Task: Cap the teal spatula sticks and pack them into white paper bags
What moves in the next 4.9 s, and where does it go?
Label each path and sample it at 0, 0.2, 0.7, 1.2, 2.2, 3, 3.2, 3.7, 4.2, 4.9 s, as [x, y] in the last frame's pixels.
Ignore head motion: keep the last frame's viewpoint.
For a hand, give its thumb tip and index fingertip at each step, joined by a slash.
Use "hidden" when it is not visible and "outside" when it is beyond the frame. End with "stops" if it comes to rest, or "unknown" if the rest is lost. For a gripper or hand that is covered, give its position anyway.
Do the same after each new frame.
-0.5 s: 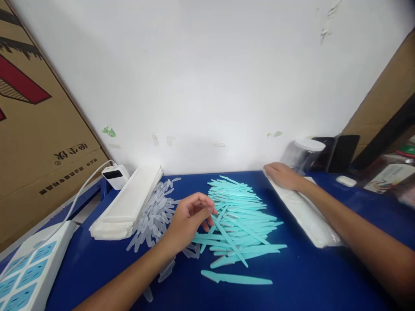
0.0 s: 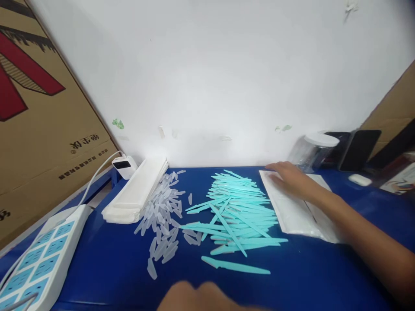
teal spatula stick: hidden hidden hidden hidden [255, 189] [253, 192] [254, 193] [255, 192] [248, 190] [248, 197]
translucent plastic cap: hidden hidden hidden hidden hidden hidden hidden [226, 206] [216, 188] [218, 192]
right hand: [270, 176]/[265, 170] [269, 190]/[267, 177] [275, 187]/[271, 182] [248, 224]/[256, 224] [255, 191]/[254, 191] [253, 194]/[251, 194] [253, 195]/[250, 195] [253, 194]/[250, 194] [253, 194]/[245, 192] [252, 201]/[241, 193]

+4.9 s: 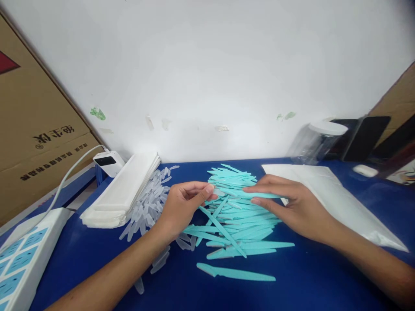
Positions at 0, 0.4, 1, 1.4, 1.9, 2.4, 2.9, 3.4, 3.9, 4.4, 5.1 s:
teal spatula stick: hidden hidden hidden [247, 209] [254, 204] [272, 173] [267, 189] [263, 184] stops
translucent plastic cap: [215, 190] [218, 193] [218, 191] [224, 204] [228, 205] [255, 164] [253, 172] stops
left hand: [216, 188]/[215, 190] [217, 189]/[216, 190] [216, 188]/[215, 190] [225, 198]/[223, 200] [228, 201]/[225, 200] [190, 183]/[190, 184] [189, 185]/[185, 187] [182, 186]/[176, 189] [177, 192]/[175, 190] [180, 189]/[183, 189] [191, 189]/[188, 192]
right hand: [254, 199]/[242, 191] [255, 202]/[243, 193] [255, 201]/[243, 192] [254, 209]/[240, 202] [253, 209]/[241, 202] [271, 169]/[267, 167] [264, 181]/[265, 183] [274, 181]/[276, 183] [264, 185]/[263, 188] [227, 257]/[235, 240] [243, 209]/[248, 216]

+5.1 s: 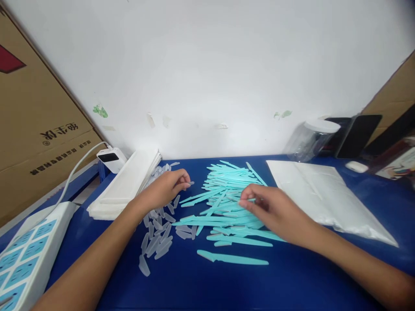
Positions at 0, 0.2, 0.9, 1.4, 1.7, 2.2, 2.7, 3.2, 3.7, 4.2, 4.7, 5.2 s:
teal spatula stick: [244, 200] [244, 180] [244, 182] [241, 186] [245, 177] [264, 168] [262, 174] [263, 174] [259, 172] stops
teal spatula stick: hidden hidden hidden hidden hidden [204, 194] [207, 195] [215, 187] [236, 189] [242, 187] [250, 177] [251, 172]
translucent plastic cap: [190, 183] [203, 178] [212, 182] [218, 186] [224, 175] [252, 161] [252, 162] [252, 161] [253, 162] [253, 162] hidden hidden
left hand: [192, 184]/[189, 186] [204, 180]/[202, 180] [211, 184]/[208, 184] [216, 188]/[214, 189] [215, 188]/[214, 179] [193, 180]/[190, 183] [200, 208]/[188, 201] [198, 196]/[188, 198] [216, 197]/[210, 198] [216, 201]/[212, 189] [186, 199]/[176, 197] [193, 198]/[189, 196]
right hand: [240, 201]/[245, 208] [252, 178]/[256, 186] [251, 179]/[257, 187] [249, 186]/[254, 192] [256, 173]/[257, 180] [269, 172]/[269, 172] [267, 177]/[267, 180] [266, 176]/[266, 182] [249, 194]/[241, 182] [247, 190]/[247, 192] [254, 179]/[255, 180] [255, 175]/[257, 177]

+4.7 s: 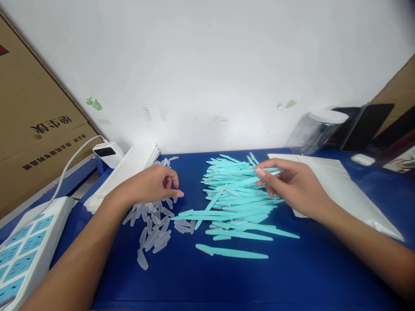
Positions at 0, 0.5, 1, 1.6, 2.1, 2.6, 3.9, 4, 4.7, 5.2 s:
teal spatula stick: [250, 171] [251, 166] [250, 169] [245, 176] [246, 176] [245, 178] [257, 176] [256, 174] [255, 177] [254, 178]
teal spatula stick: [248, 181] [249, 177] [249, 181] [249, 187] [249, 187] [248, 190] [256, 165] [256, 164] [253, 168] [252, 169]
translucent plastic cap: hidden [183, 188] [203, 177] [208, 177] [210, 179] [214, 180] [234, 183] stops
translucent plastic cap: hidden hidden hidden hidden hidden hidden [164, 179] [166, 181] [210, 185] [213, 187]
left hand: [184, 194]/[174, 192] [191, 193]/[188, 191] [203, 173]/[199, 173] [206, 170]/[203, 180] [209, 171]/[205, 182] [211, 174]/[207, 184] [169, 188]/[163, 186] [172, 186]/[164, 185] [213, 183]/[211, 185] [215, 184]/[213, 186]
right hand: [254, 173]/[255, 175] [256, 169]/[257, 171] [256, 169]/[258, 173] [255, 177]/[255, 177] [256, 177]/[256, 176] [253, 180]/[254, 179] [262, 166]/[258, 165] [262, 166]/[258, 166] [260, 169]/[258, 169] [260, 170]/[257, 169]

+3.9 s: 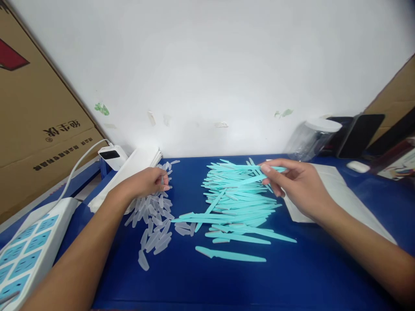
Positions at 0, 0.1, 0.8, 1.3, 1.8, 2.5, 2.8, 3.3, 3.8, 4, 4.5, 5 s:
teal spatula stick: [255, 179] [254, 177] [253, 179] [252, 180] [247, 189] [245, 198] [247, 196] [246, 193] [248, 191] [248, 187] [247, 190] [245, 196]
teal spatula stick: [254, 168] [254, 167] [252, 171] [250, 172] [239, 182] [236, 191] [238, 188] [238, 186] [246, 181] [246, 179] [247, 189] [245, 193]
translucent plastic cap: [165, 181] [168, 182] [210, 187] [213, 189] [216, 194] [214, 189] [214, 186] [215, 190] [214, 183] [224, 178] [227, 189] [227, 193]
left hand: [171, 189]/[164, 187] [173, 187]/[166, 187] [213, 185]/[211, 187] [215, 186]/[213, 188] [221, 189]/[216, 182] [219, 186]/[216, 186] [218, 183]/[218, 184] [219, 186]/[220, 184] [219, 182]/[216, 188] [219, 184]/[219, 190] [225, 196]/[227, 197] [228, 205]/[236, 199]
right hand: [260, 169]/[256, 168] [259, 169]/[257, 169] [258, 172]/[256, 172] [257, 173]/[255, 173] [248, 183]/[245, 183] [247, 204]/[235, 190] [250, 197]/[236, 188] [249, 190]/[243, 193] [251, 182]/[247, 183] [252, 177]/[249, 180] [249, 180]/[252, 192] [247, 183]/[248, 198]

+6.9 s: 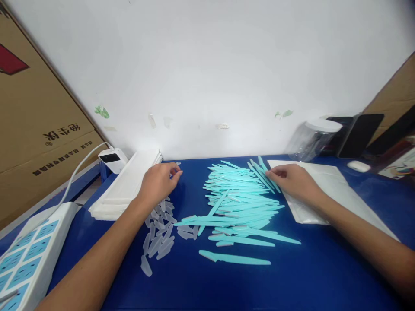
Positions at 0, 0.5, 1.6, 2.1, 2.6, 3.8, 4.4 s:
white paper bag: [129, 178] [129, 178] [133, 173] [133, 161] [194, 188] [220, 197] [207, 187]
teal spatula stick: [259, 177] [259, 177] [278, 169] [280, 163] hidden [279, 167] [272, 186]
teal spatula stick: [262, 175] [262, 175] [279, 168] [282, 162] hidden [280, 165] [272, 184]
teal spatula stick: [266, 176] [265, 175] [278, 167] [281, 164] hidden [275, 173] [264, 189]
teal spatula stick: [269, 174] [267, 174] [280, 167] [282, 163] hidden [276, 173] [265, 187]
left hand: [181, 172]/[180, 174] [182, 172]/[179, 175] [135, 163]/[131, 166] [158, 146]/[155, 157] [183, 167]/[199, 172] [216, 208]/[225, 174] [208, 199]/[217, 169]
right hand: [267, 172]/[268, 180] [257, 177]/[269, 177] [274, 173]/[276, 172] [270, 165]/[274, 167] unknown

